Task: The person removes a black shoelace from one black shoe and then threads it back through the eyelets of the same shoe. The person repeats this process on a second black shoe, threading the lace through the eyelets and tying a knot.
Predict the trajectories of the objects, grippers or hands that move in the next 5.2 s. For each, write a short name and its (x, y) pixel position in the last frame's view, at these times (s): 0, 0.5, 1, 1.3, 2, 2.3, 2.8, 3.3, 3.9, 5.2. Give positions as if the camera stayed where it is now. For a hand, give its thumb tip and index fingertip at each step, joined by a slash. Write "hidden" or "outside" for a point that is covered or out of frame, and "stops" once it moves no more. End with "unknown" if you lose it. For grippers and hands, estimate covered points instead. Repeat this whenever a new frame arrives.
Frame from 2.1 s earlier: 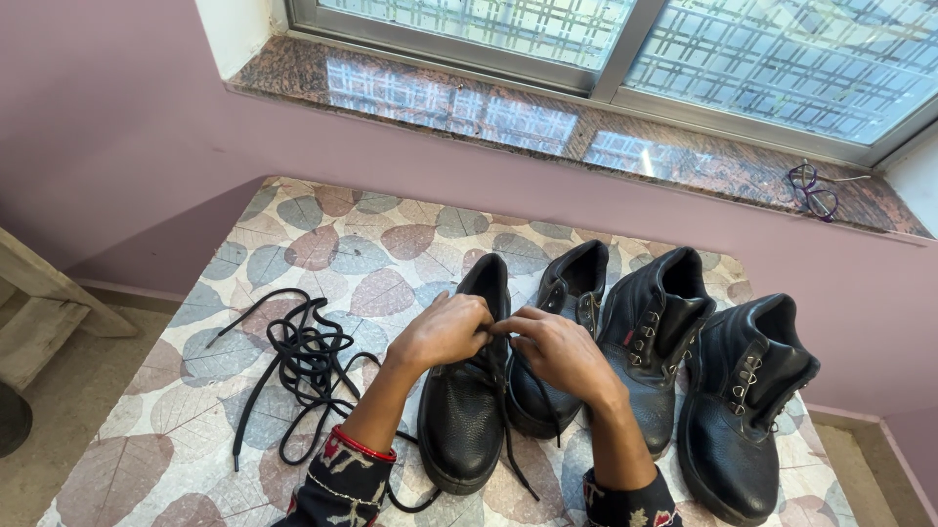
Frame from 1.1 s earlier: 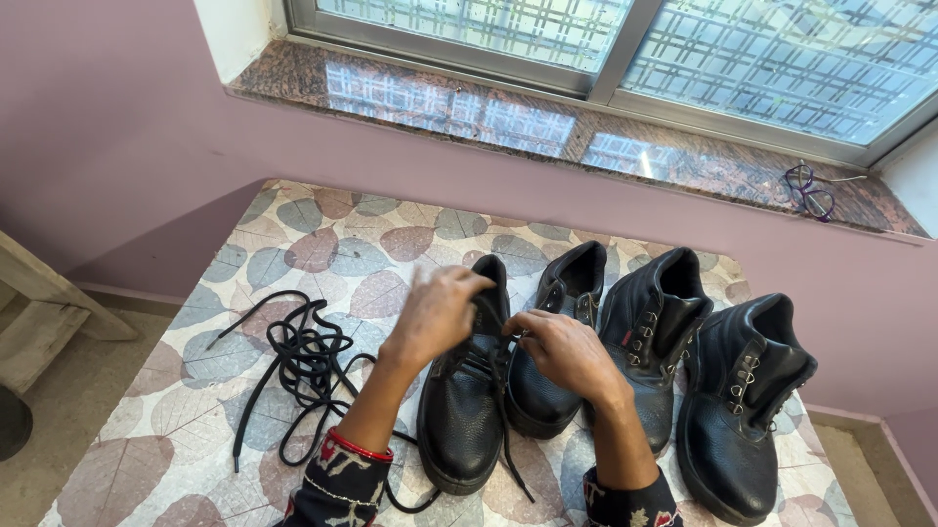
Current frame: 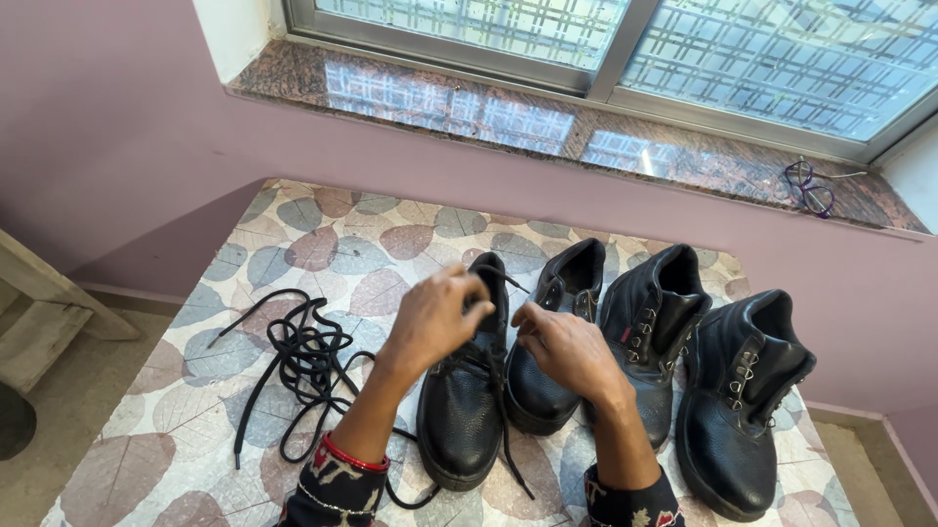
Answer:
left hand: (492, 309)/(481, 294) (476, 348)/(485, 321) (469, 307)/(484, 306) (484, 341)/(494, 319) (483, 344)/(493, 324) (481, 355)/(494, 324) (478, 352)/(494, 327) (461, 333)/(480, 309) (437, 330)/(459, 319) (451, 330)/(461, 316)
right hand: (523, 337)/(517, 323) (511, 361)/(507, 340) (513, 355)/(509, 345) (514, 355)/(508, 345) (509, 363)/(508, 337) (515, 350)/(516, 336) (530, 353)/(547, 348) (526, 359)/(525, 345) (490, 355)/(487, 346) (481, 343)/(483, 311)

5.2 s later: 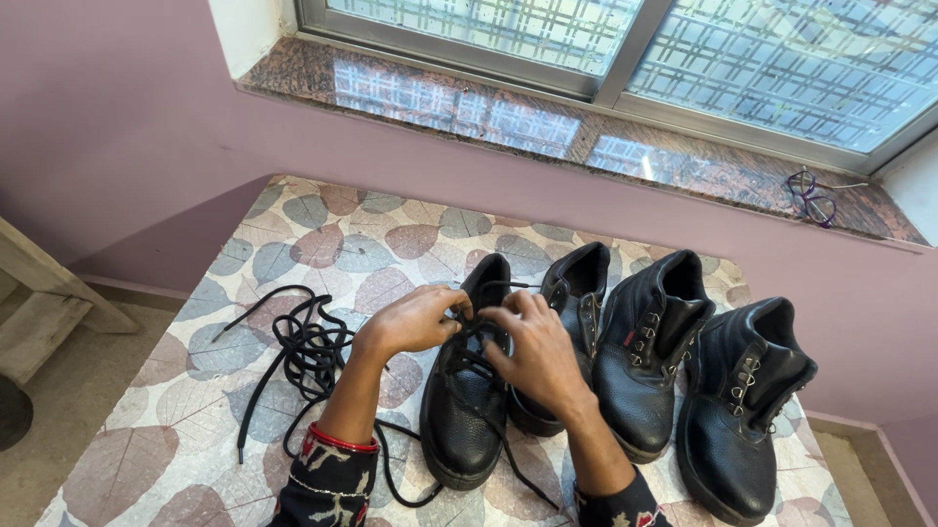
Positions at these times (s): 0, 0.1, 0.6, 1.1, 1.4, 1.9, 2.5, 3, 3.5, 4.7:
black shoelace: (471, 356) (469, 356) (476, 350) (474, 357) (474, 354) (468, 358) (476, 344) (486, 328) (514, 319) (492, 363)
left hand: (455, 331)/(464, 318) (457, 333)/(464, 317) (460, 331)/(460, 318) (463, 333)/(459, 320) (464, 332)/(462, 320) (464, 330)/(463, 320) (462, 332)/(461, 322) (461, 334)/(460, 324) (490, 360)/(486, 343) (492, 342)/(495, 330)
right hand: (485, 345)/(487, 313) (476, 348)/(478, 320) (535, 313)/(536, 305) (488, 335)/(491, 327) (507, 325)/(509, 303) (485, 334)/(488, 331) (505, 327)/(497, 304) (542, 302)/(538, 303) (583, 293)/(591, 271) (509, 370)/(506, 353)

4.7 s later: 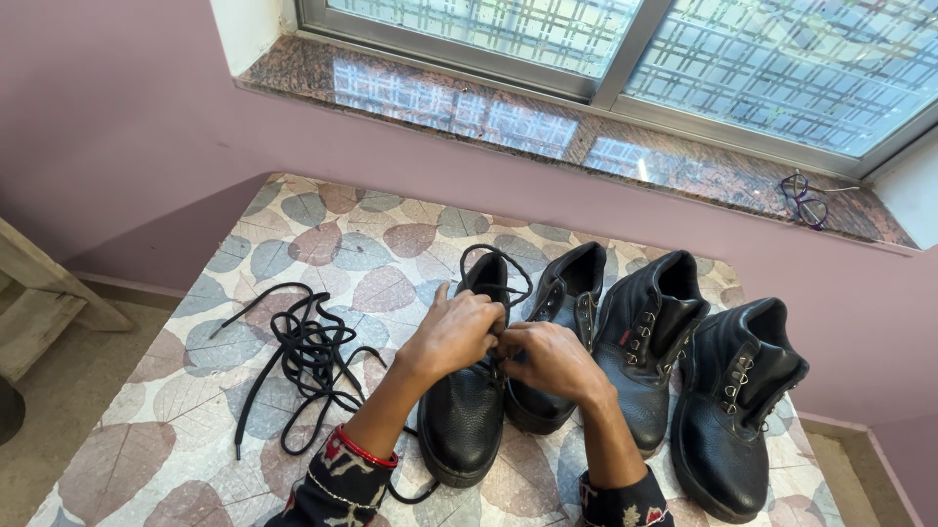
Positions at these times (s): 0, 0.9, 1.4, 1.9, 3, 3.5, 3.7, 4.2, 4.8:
black shoelace: (490, 360) (497, 361) (501, 358) (510, 362) (516, 339) (469, 365) (468, 362) (468, 363) (455, 364)
left hand: (490, 340)/(493, 328) (498, 345)/(499, 317) (492, 348)/(495, 314) (492, 347)/(496, 314) (505, 321)/(481, 336) (471, 343)/(440, 363) (477, 353)/(439, 352) (466, 355)/(436, 340) (447, 344)/(434, 341)
right hand: (507, 367)/(503, 351) (510, 373)/(516, 358) (525, 372)/(532, 374) (517, 374)/(516, 342) (547, 353)/(562, 350) (508, 373)/(502, 365) (497, 356)/(494, 347) (484, 356)/(484, 343) (466, 363)/(466, 347)

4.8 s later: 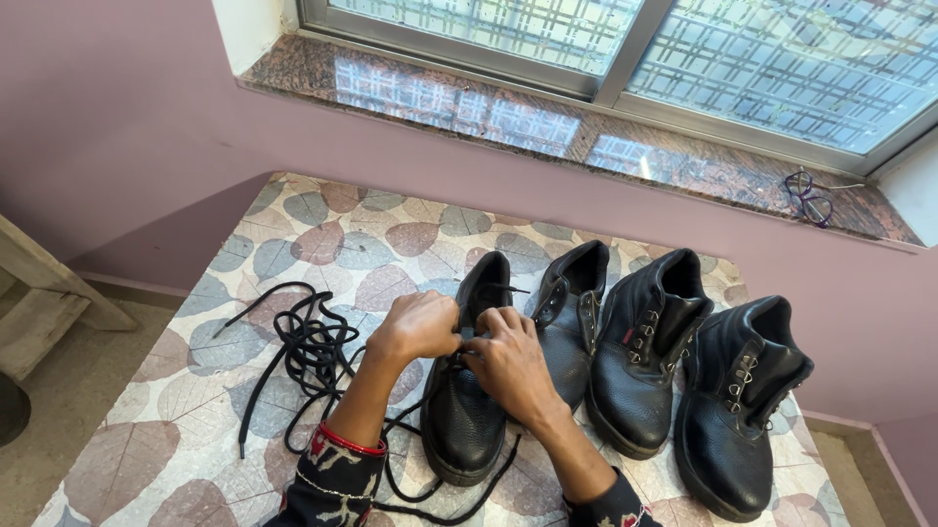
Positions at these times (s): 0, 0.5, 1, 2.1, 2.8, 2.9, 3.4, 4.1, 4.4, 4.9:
black shoelace: (457, 363) (471, 357) (464, 360) (471, 349) (462, 357) (469, 352) (482, 337) (492, 335) (472, 348) (462, 359)
right hand: (469, 362)/(468, 346) (501, 356)/(512, 347) (474, 352)/(478, 343) (493, 338)/(497, 333) (475, 347)/(476, 342) (486, 336)/(491, 333) (511, 328)/(510, 308) (533, 316)/(540, 303) (481, 342)/(485, 326) (468, 352)/(474, 334)

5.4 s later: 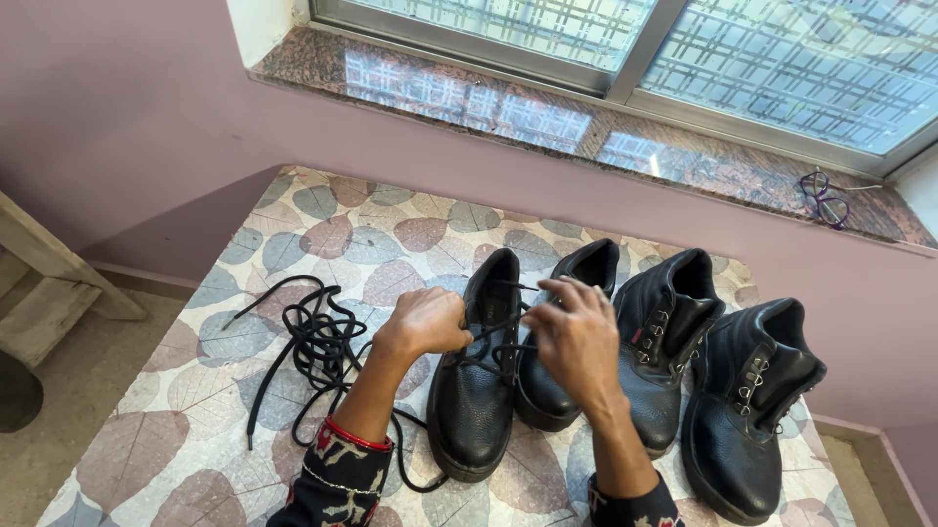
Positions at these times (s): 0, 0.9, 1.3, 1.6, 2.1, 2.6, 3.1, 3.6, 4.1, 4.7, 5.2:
black shoelace: (495, 340) (518, 304) (516, 330) (515, 328) (497, 365) (528, 371) (543, 342) (526, 347) (568, 320) (529, 326) (519, 317)
left hand: (462, 341)/(444, 341) (494, 325)/(488, 314) (490, 334)/(505, 315) (498, 339)/(509, 323) (494, 343)/(505, 321) (494, 348)/(505, 324) (539, 339)/(530, 347) (539, 357)/(530, 358) (528, 347)/(524, 337) (542, 344)/(541, 334) (534, 335)/(531, 329)
right hand: (532, 317)/(538, 317) (552, 321)/(574, 267) (517, 381)/(518, 366) (514, 380)/(513, 369) (510, 393)/(511, 365) (554, 375)/(560, 369) (555, 348)/(561, 343) (526, 370)/(524, 358) (620, 322)/(604, 326) (556, 343)/(554, 309) (543, 359)/(534, 354)

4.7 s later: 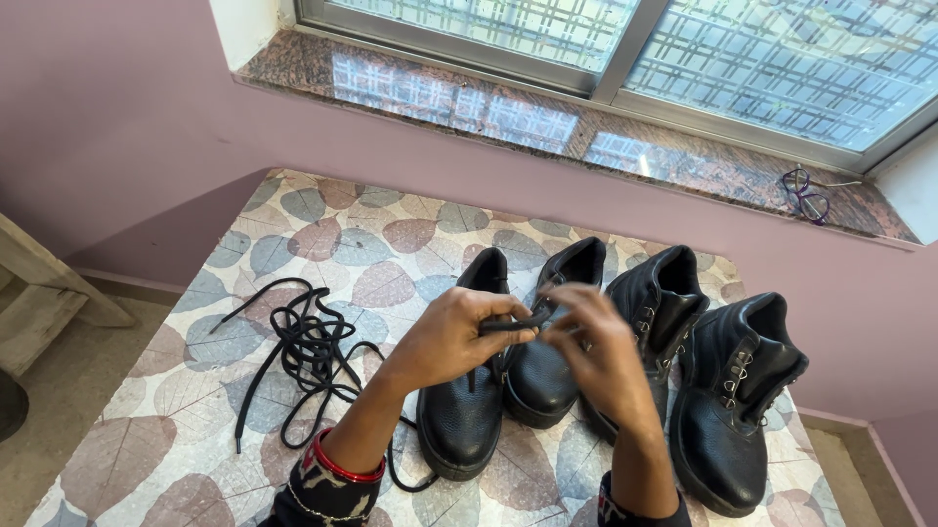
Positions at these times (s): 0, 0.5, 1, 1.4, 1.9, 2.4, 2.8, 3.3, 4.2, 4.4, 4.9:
black shoelace: (516, 322) (506, 313) (506, 309) (529, 331) (508, 314) (545, 337) (529, 332) (553, 305) (545, 275) (546, 267) (504, 323)
left hand: (528, 339)/(528, 330) (520, 331)/(517, 325) (521, 330)/(507, 330) (520, 326)/(502, 328) (499, 301)/(489, 315) (517, 325)/(505, 301) (525, 315)/(516, 287) (490, 319)/(500, 297) (464, 265)/(468, 258) (476, 281)/(481, 272) (484, 343)/(491, 315)
right hand: (543, 338)/(540, 304) (531, 354)/(522, 350) (552, 366)/(545, 347) (581, 358)/(577, 347) (569, 358)/(558, 351) (587, 324)/(585, 292) (526, 351)/(531, 305) (634, 304)/(624, 296) (586, 319)/(593, 306) (567, 328)/(571, 309) (512, 351)/(519, 345)

